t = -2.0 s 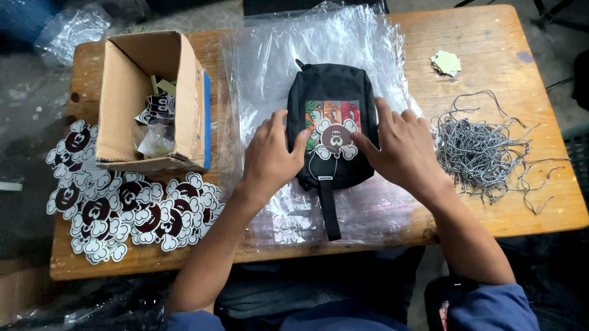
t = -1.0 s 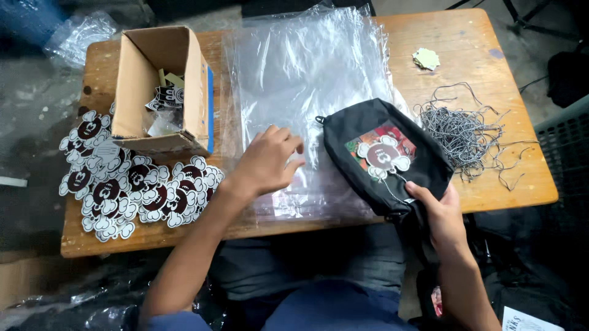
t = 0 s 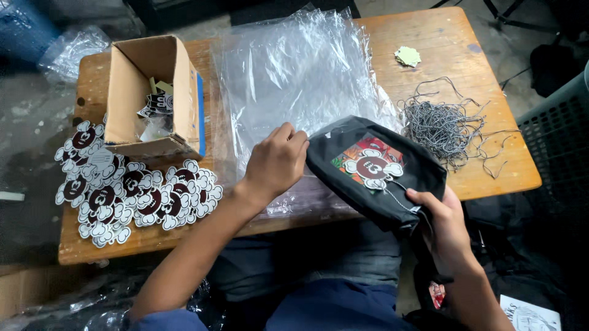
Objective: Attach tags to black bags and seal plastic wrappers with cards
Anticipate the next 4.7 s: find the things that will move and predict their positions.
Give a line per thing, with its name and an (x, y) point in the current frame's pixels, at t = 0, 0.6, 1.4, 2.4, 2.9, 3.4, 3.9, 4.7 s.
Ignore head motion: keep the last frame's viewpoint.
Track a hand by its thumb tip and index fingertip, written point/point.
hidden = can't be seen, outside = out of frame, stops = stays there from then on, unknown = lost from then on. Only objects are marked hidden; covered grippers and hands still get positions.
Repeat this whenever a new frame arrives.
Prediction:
black pouch with colorful print: (375, 172) (316, 108) (317, 87) (312, 93) (319, 94) stops
small pale-backed sticker card: (408, 56) (408, 56) (408, 56) (408, 56) (407, 54) (406, 53) (418, 46) (323, 135)
left hand: (303, 144)/(300, 147) (304, 148)/(307, 151) (275, 179)/(253, 149) (302, 159)/(295, 142) (258, 156)/(256, 147) (335, 148)/(336, 141) (328, 179)/(323, 150) (310, 133)/(311, 133)
right hand: (407, 188)/(412, 182) (333, 128)/(336, 121) (328, 127)/(345, 123) (309, 140)/(303, 112) (345, 59)/(344, 60) (412, 56)/(408, 63) (428, 40)/(426, 43) (320, 164)/(312, 140)

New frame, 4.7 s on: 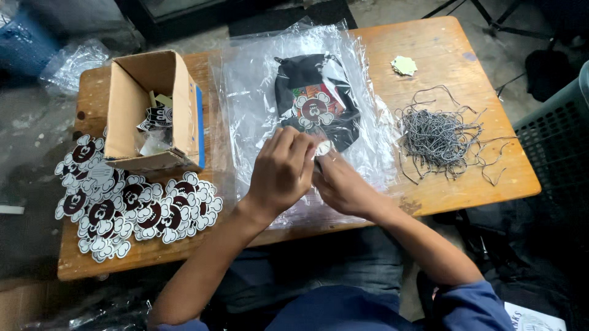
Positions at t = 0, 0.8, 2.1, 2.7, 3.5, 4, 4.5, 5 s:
black pouch with colorful print: (318, 103) (318, 103) (318, 103) (318, 103) (314, 100) (329, 107) outside outside
clear plastic wrapper: (304, 120) (302, 124) (302, 101) (301, 101) (298, 98) (316, 104) outside outside
small pale-backed sticker card: (322, 148) (340, 127) hidden hidden hidden hidden hidden hidden
left hand: (310, 148)/(311, 149) (269, 215)/(272, 196) (244, 145)/(235, 132) (246, 137)/(246, 122) (287, 142)/(300, 127) (238, 160)/(200, 128) outside outside
right hand: (320, 177)/(312, 153) (388, 187)/(384, 175) (367, 117)/(366, 123) (366, 118)/(367, 121) (320, 144)/(316, 124) (385, 107)/(372, 95) (206, 330)/(197, 304) outside

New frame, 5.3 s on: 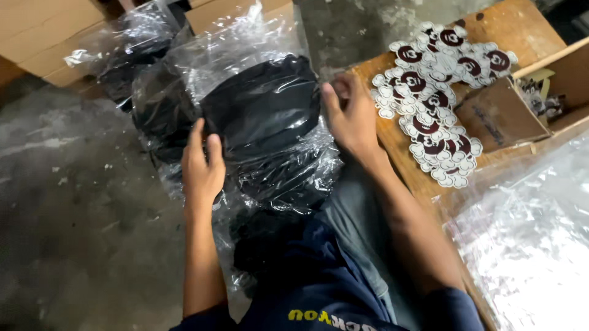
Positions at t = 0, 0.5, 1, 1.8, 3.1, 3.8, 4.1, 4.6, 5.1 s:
black-and-white string: hidden hidden hidden hidden outside outside outside outside (505, 164)
left hand: (212, 136)/(198, 119) (463, 285)/(469, 285) outside outside outside outside outside outside outside
right hand: (325, 86)/(337, 79) (451, 296)/(442, 290) outside outside outside outside outside outside (476, 182)/(482, 176)

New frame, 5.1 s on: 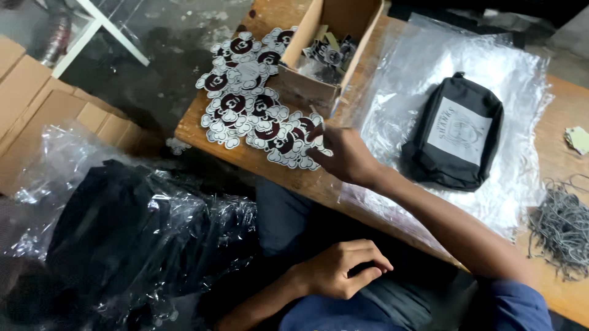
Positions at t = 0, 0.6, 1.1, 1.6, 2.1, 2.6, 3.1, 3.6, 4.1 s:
black-and-white string: (319, 121) hidden hidden (424, 142) (496, 139) (508, 136) (490, 134) (488, 135) (494, 132)
skull-and-crossbones tag: hidden hidden (291, 143) (356, 147) (485, 99) (489, 117) (485, 127) stops
left hand: (380, 271)/(389, 270) (346, 242)/(355, 243) (338, 228)/(345, 231) (350, 153)/(361, 150) (478, 114)/(482, 118) (502, 116)/(486, 133) (492, 125)/(471, 145) (484, 128)/(471, 145) (484, 128)/(474, 145)
right hand: (309, 150)/(310, 143) (271, 157)/(280, 133) (303, 161)/(303, 140) (378, 162)/(383, 167) (491, 157)/(489, 151) (515, 137)/(503, 148) (495, 140)/(490, 136) (492, 138)/(487, 136) (509, 136)/(487, 139)

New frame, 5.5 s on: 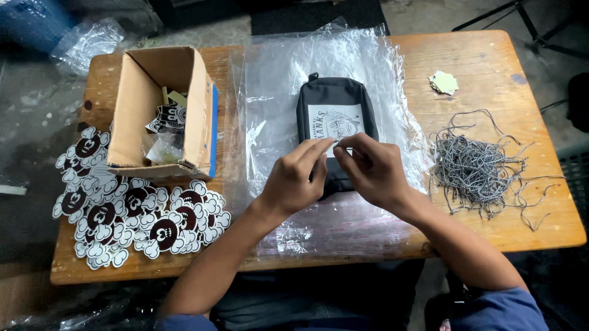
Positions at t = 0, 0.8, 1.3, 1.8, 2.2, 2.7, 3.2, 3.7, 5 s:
black-and-white string: (335, 143) (333, 142) (350, 138) (386, 117) (358, 155) (338, 170) (336, 169) (326, 172) (336, 156)
skull-and-crossbones tag: (327, 150) (330, 148) (326, 154) (371, 136) (363, 168) (357, 175) (352, 174) (348, 176) (349, 171)
left hand: (323, 154)/(335, 138) (317, 153)/(331, 139) (313, 155)/(330, 138) (308, 176)/(301, 161) (311, 172)/(302, 180) (331, 172)/(313, 183) (339, 174)/(320, 190) (321, 174)/(318, 184) (335, 157)/(339, 153)
right hand: (338, 151)/(337, 152) (343, 151)/(334, 133) (370, 126)/(363, 120) (398, 105)/(389, 102) (358, 160)/(354, 159) (340, 181)/(342, 176) (339, 179)/(334, 175) (340, 189)/(337, 175) (336, 150)/(334, 141)

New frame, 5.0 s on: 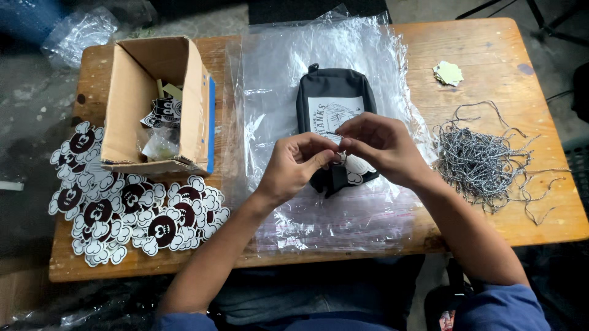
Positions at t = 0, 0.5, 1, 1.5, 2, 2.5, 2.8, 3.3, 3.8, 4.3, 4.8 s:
left hand: (337, 151)/(342, 147) (331, 148)/(327, 139) (332, 149)/(329, 141) (330, 154)/(341, 148) (328, 149)/(326, 157) (338, 153)/(342, 152) (338, 152)/(341, 152) (333, 156)/(336, 157) (337, 154)/(341, 157) (333, 149)/(335, 154) (331, 148)/(331, 150)
right hand: (338, 144)/(335, 134) (332, 151)/(331, 143) (336, 150)/(330, 146) (340, 150)/(335, 153) (341, 152)/(342, 151) (337, 151)/(335, 158) (339, 141)/(339, 155) (337, 154)/(335, 157) (338, 152)/(338, 153) (341, 150)/(337, 151) (346, 148)/(342, 142)

